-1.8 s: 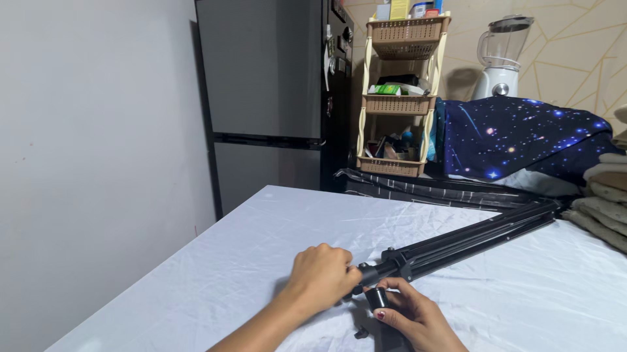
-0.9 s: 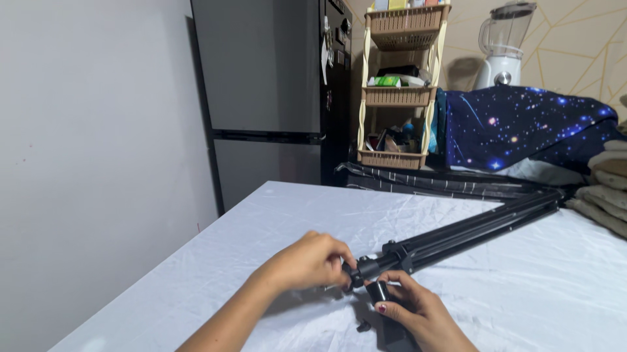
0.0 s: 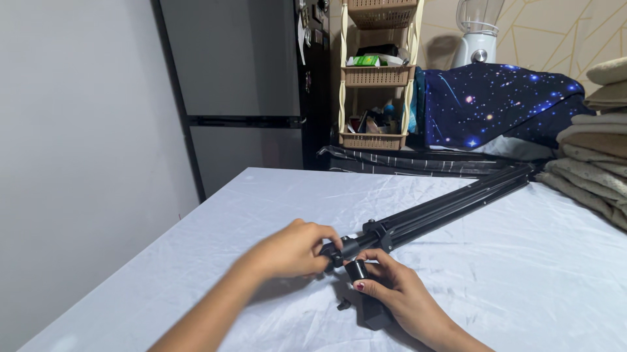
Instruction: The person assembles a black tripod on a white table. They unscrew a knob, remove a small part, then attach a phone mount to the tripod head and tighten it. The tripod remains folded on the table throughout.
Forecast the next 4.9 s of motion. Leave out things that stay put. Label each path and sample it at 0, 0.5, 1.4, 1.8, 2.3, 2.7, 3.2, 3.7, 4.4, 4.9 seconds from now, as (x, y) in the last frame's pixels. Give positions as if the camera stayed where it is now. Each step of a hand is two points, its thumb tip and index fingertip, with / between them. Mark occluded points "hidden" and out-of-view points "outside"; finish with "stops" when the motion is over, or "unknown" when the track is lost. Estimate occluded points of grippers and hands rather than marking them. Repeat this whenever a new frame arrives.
black knob with threaded bolt: (328, 252) (334, 253) (324, 262) (323, 260) (322, 257) (321, 256) (322, 225) (352, 251) (353, 267) (353, 271)
left hand: (325, 264)/(339, 252) (335, 248)/(342, 247) (319, 267)/(337, 261) (333, 247)/(335, 246) (324, 249)/(308, 260) (321, 265)/(330, 259) (333, 234)/(335, 222) (359, 263)/(362, 247) (357, 275)/(364, 268) (343, 272)/(364, 270)
right hand: (359, 284)/(350, 261) (355, 285)/(348, 264) (356, 283)/(351, 265) (360, 284)/(356, 261) (361, 286)/(355, 259) (360, 288)/(354, 262) (360, 286)/(356, 262) (354, 289)/(367, 263) (355, 291)/(368, 266) (353, 289)/(369, 271)

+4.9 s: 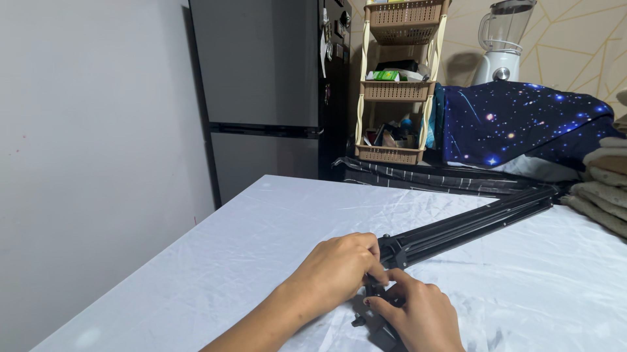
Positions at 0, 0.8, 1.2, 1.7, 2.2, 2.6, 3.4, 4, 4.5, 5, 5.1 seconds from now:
black knob with threaded bolt: (371, 282) (371, 281) (371, 281) (372, 273) (365, 277) (380, 257) (375, 266) hidden hidden hidden hidden
black phone mount with ball head: (385, 317) (386, 318) (382, 316) (381, 316) (387, 291) (406, 280) (416, 270) (402, 286) (407, 293) (408, 299) (408, 299)
left hand: (361, 283)/(382, 282) (356, 288)/(379, 294) (370, 288)/(370, 277) (372, 277)/(383, 260) (372, 269)/(376, 267) (382, 261)/(378, 250) (371, 256)/(381, 279) (387, 295)/(389, 269) (371, 318)/(386, 313) (373, 300)/(372, 293) (375, 298)/(373, 290)
right hand: (368, 301)/(384, 284) (371, 300)/(383, 280) (369, 300)/(382, 279) (371, 298)/(382, 276) (374, 295)/(384, 264) (385, 276)/(402, 255) (395, 273)/(406, 248) (387, 290)/(395, 263) (392, 295)/(393, 275) (417, 260)/(409, 259) (415, 262)/(405, 258)

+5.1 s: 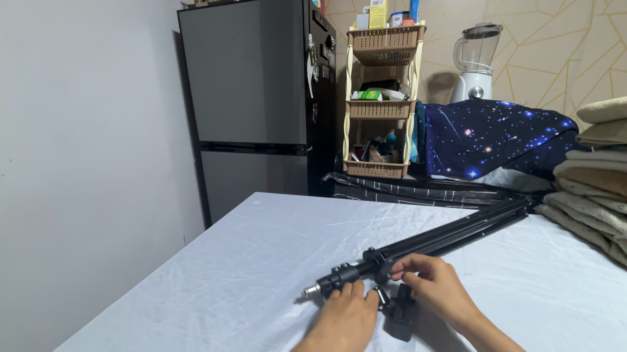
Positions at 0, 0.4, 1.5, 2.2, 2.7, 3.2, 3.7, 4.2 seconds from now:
black knob with threaded bolt: hidden hidden (306, 265) (303, 256) (320, 265) (323, 269) (327, 273) hidden
left hand: (365, 311)/(363, 304) (351, 305)/(357, 301) (308, 270)/(314, 254) (306, 266)/(308, 253) (327, 276)/(334, 260) (331, 277)/(312, 270) (330, 275)/(343, 274) (323, 281)/(322, 275)
right hand: (403, 274)/(393, 271) (377, 310)/(381, 290) (369, 304)/(364, 273) (324, 302)/(321, 270) (328, 300)/(327, 275) (327, 300)/(322, 270) (331, 300)/(328, 273) (332, 300)/(323, 265)

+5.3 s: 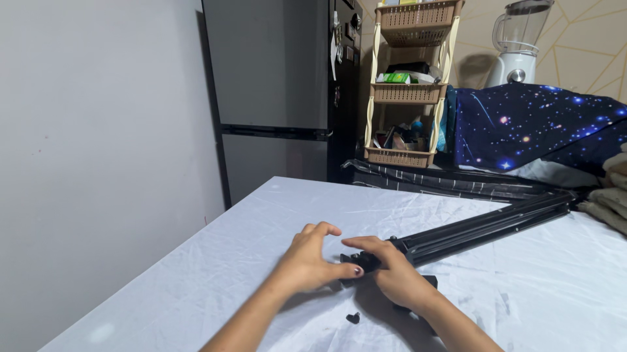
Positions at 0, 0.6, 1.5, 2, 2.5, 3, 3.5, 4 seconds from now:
left hand: (354, 277)/(334, 238) (348, 269)/(336, 252) (337, 263)/(335, 257) (338, 270)/(342, 263) (347, 279)/(354, 264) (342, 270)/(347, 262) (338, 265)/(341, 262) (334, 268)/(331, 264)
right hand: (377, 276)/(346, 246) (374, 278)/(339, 253) (361, 262)/(350, 259) (352, 271)/(352, 269) (354, 275)/(358, 261) (356, 269)/(355, 254) (358, 273)/(354, 273) (361, 267)/(354, 271)

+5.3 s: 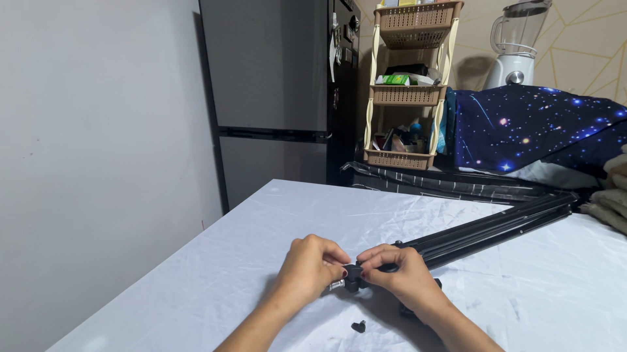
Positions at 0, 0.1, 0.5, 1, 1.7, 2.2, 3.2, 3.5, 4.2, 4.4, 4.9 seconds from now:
left hand: (342, 273)/(346, 263) (339, 268)/(339, 265) (347, 273)/(353, 264) (341, 267)/(348, 263) (347, 266)/(346, 264) (338, 268)/(338, 261) (358, 277)/(361, 254) (345, 276)/(350, 264) (360, 276)/(337, 270) (361, 273)/(339, 264) (350, 279)/(337, 275)
right hand: (366, 275)/(362, 277) (367, 276)/(359, 278) (364, 271)/(360, 264) (363, 276)/(357, 278) (364, 275)/(360, 276) (359, 275)/(358, 279) (358, 271)/(355, 264) (364, 261)/(365, 275) (370, 260)/(358, 267) (371, 258)/(357, 246) (371, 262)/(358, 250)

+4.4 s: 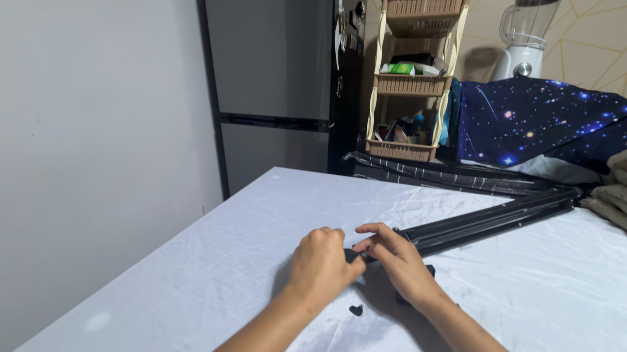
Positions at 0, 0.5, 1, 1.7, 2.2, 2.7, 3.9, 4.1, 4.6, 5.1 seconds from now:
black folded tripod: (455, 231) (457, 232) (457, 232) (479, 243) (471, 237) stops
black phone mount with ball head: (417, 283) (417, 283) (417, 283) (417, 283) (417, 283) (422, 299) (428, 301) (427, 302) (429, 305) (428, 308)
left hand: (361, 260)/(339, 250) (350, 266)/(337, 261) (343, 264)/(345, 256) (339, 263)/(341, 259) (343, 252)/(340, 238) (403, 312)/(402, 286) (406, 310)/(399, 289) (405, 310)/(399, 291) (409, 317)/(403, 296) (410, 317)/(404, 298)
right hand: (372, 246)/(358, 234) (371, 250)/(358, 238) (370, 269)/(359, 236) (370, 266)/(358, 244) (412, 283)/(400, 262) (414, 317)/(401, 284) (409, 316)/(405, 288) (414, 320)/(405, 287) (415, 324)/(408, 292) (410, 325)/(407, 295)

